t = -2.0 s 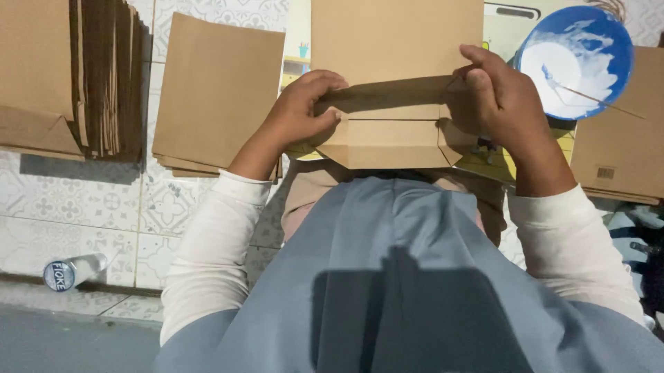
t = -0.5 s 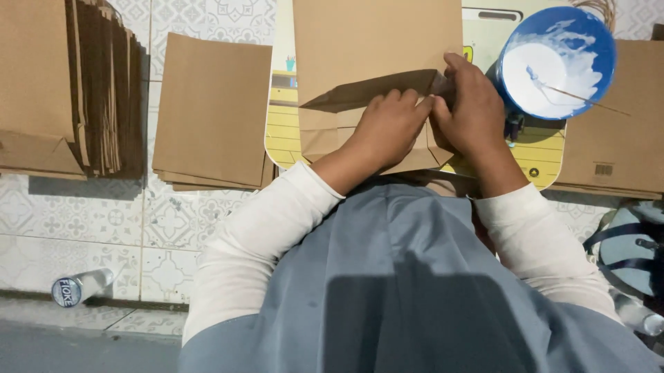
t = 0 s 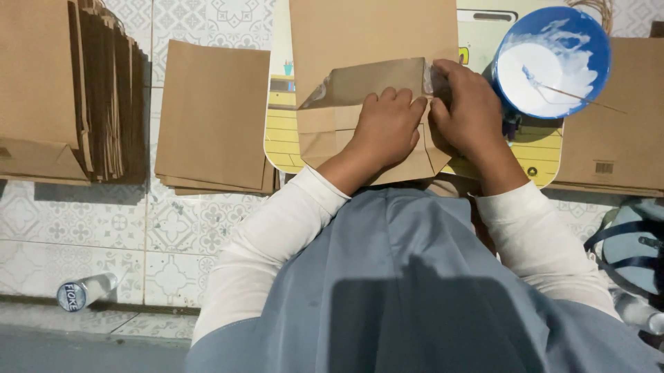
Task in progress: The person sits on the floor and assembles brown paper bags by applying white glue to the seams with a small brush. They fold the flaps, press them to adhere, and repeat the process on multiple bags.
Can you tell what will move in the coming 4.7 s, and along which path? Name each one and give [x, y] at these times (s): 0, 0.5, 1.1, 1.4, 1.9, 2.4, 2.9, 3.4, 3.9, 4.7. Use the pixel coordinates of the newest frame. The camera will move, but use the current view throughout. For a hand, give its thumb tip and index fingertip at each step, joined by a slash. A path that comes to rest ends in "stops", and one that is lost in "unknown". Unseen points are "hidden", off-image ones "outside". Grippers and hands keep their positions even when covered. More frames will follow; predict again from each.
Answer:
left hand: [413, 126]/[416, 100] [415, 118]/[422, 102] [410, 131]/[419, 105] [334, 121]/[346, 90] [314, 125]/[345, 117] [347, 164]/[348, 137] [398, 164]/[391, 120] [401, 175]/[391, 119] [398, 167]/[388, 116] [281, 100]/[300, 73]
right hand: [439, 103]/[441, 64] [442, 100]/[439, 62] [442, 108]/[435, 75] [434, 107]/[426, 78] [418, 120]/[416, 92] [417, 135]/[420, 120] [414, 136]/[418, 123] [401, 119]/[403, 84] [361, 111]/[365, 76] [465, 65]/[425, 21]

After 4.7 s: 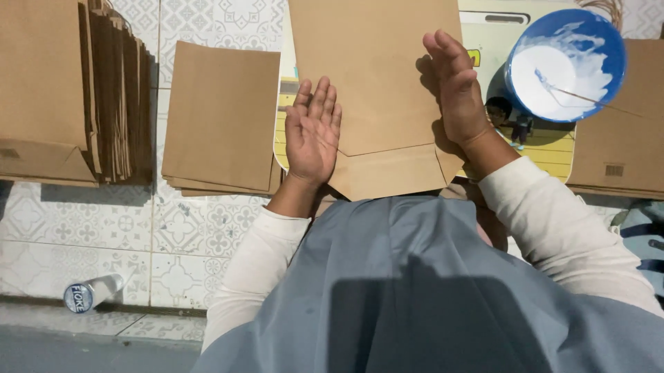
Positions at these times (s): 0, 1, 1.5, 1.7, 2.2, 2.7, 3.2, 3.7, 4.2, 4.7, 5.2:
brown paper bag with folded bottom flaps: [378, 79] [380, 77] [379, 75] [380, 75] [380, 73] [379, 69] [382, 73] [330, 62] [346, 62] [352, 65] [354, 58]
thin glue brush: [586, 98] [586, 98] [586, 98] [586, 98] [586, 98] [586, 98] [586, 98] [586, 98] [585, 117] [596, 92] [568, 106]
left hand: [291, 109]/[309, 82] [403, 98]/[378, 49] [416, 116]/[398, 62] [418, 119]/[404, 65] [385, 129]/[370, 82] [389, 129]/[370, 80] [388, 133]/[371, 83] [357, 117]/[325, 84] [405, 178]/[403, 130] [399, 177]/[399, 129] [411, 166]/[407, 129]
right hand: [476, 78]/[435, 34] [387, 88]/[384, 48] [400, 88]/[400, 56] [399, 90]/[401, 55] [404, 91]/[405, 59] [390, 103]/[397, 58] [409, 98]/[409, 67] [636, 118]/[636, 115] [606, 134]/[622, 128] [622, 104]/[629, 98] [583, 111]/[587, 107]

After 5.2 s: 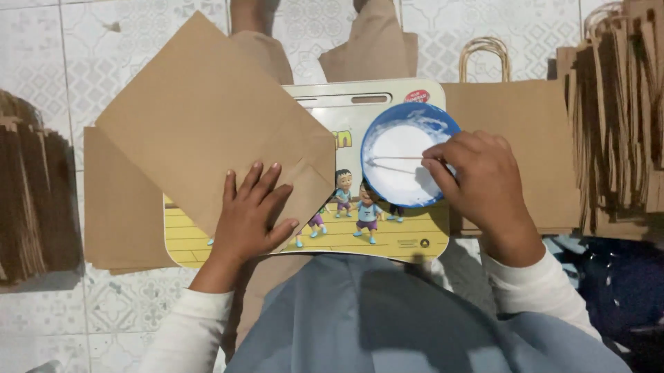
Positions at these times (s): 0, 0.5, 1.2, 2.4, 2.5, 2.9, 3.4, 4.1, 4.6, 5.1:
brown paper bag with folded bottom flaps: [218, 135] [216, 133] [203, 151] [203, 178] [200, 179] [195, 184] stops
thin glue brush: [413, 159] [389, 182] [387, 185] [345, 191] [332, 199] [335, 206] [327, 195] [318, 203] [318, 198] [324, 196]
left hand: [299, 223]/[291, 187] [292, 212]/[281, 177] [288, 216]/[273, 180] [299, 209]/[295, 166] [295, 217]/[298, 180] [291, 228]/[296, 196] [288, 229]/[294, 199] [293, 229]/[275, 175] [295, 229]/[264, 170] [295, 228]/[265, 169]
right hand: [426, 162]/[429, 158] [400, 196]/[402, 189] [397, 202]/[400, 197] [358, 215]/[357, 201] [344, 219]/[342, 208] [343, 218]/[345, 212] [332, 200]/[332, 191] [327, 215]/[321, 203] [327, 209]/[321, 200] [333, 207]/[329, 196]

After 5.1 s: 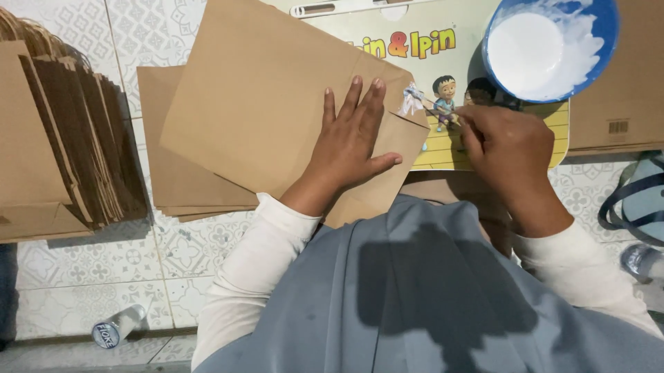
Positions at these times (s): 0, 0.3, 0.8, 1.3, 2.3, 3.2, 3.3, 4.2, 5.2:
brown paper bag with folded bottom flaps: [290, 108] [292, 107] [290, 107] [292, 102] [292, 95] stops
thin glue brush: [448, 113] [460, 140] [444, 124] [455, 135] [460, 104] [453, 129] [459, 112] [439, 162] [457, 117]
left hand: [399, 159]/[380, 85] [399, 158]/[381, 86] [399, 157]/[381, 86] [400, 144]/[378, 72] [388, 114]/[377, 53] [388, 115]/[375, 52] [388, 115]/[377, 51] [386, 113]/[374, 50] [385, 105]/[370, 41]
right hand: [468, 121]/[464, 109] [479, 150]/[474, 139] [468, 133]/[463, 121] [478, 140]/[476, 129] [481, 109]/[477, 100] [473, 136]/[469, 124] [489, 114]/[480, 108] [462, 174]/[454, 157] [482, 136]/[474, 120]

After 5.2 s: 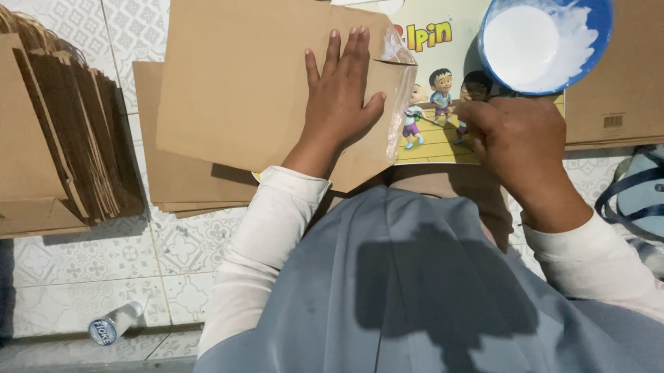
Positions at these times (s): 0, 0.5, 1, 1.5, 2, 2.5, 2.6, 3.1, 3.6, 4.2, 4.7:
thin glue brush: [449, 106] [435, 150] [430, 160] [413, 170] [418, 161] [404, 173] [404, 174] [411, 156] [408, 151] [405, 171] [410, 156]
left hand: [379, 96]/[363, 31] [378, 90]/[360, 30] [376, 82]/[355, 25] [373, 75]/[346, 20] stops
right hand: [474, 124]/[466, 109] [457, 160]/[449, 149] [450, 172]/[442, 158] [427, 183]/[422, 171] [436, 173]/[429, 161] [418, 187]/[413, 176] [417, 187]/[413, 177] [429, 165]/[425, 155] [422, 153]/[419, 147] [421, 182]/[416, 173] [421, 164]/[420, 158]

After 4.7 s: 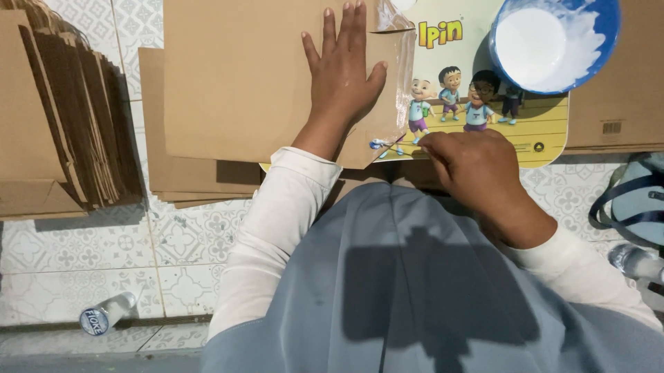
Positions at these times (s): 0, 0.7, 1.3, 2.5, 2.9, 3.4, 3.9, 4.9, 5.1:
brown paper bag with folded bottom flaps: [285, 67] [288, 66] [287, 66] [301, 62] [317, 60] [333, 61] [341, 58] [335, 57] [333, 61]
thin glue brush: [416, 145] [436, 142] [439, 143] [601, 67] [584, 68] stops
left hand: [380, 65]/[359, 7] [382, 65]/[361, 8] [382, 66]/[362, 7] [392, 107]/[399, 43] [391, 125]/[416, 59] [399, 128]/[429, 68] [401, 130]/[435, 77] [386, 175]/[386, 106] [385, 184]/[389, 112]
right hand: [427, 153]/[426, 147] [454, 145]/[451, 138] [463, 154]/[457, 141] [637, 92]/[636, 86] [615, 78]/[616, 78] [613, 82]/[612, 80] [615, 82]/[609, 85] [431, 159]/[450, 119] [425, 151]/[440, 112]

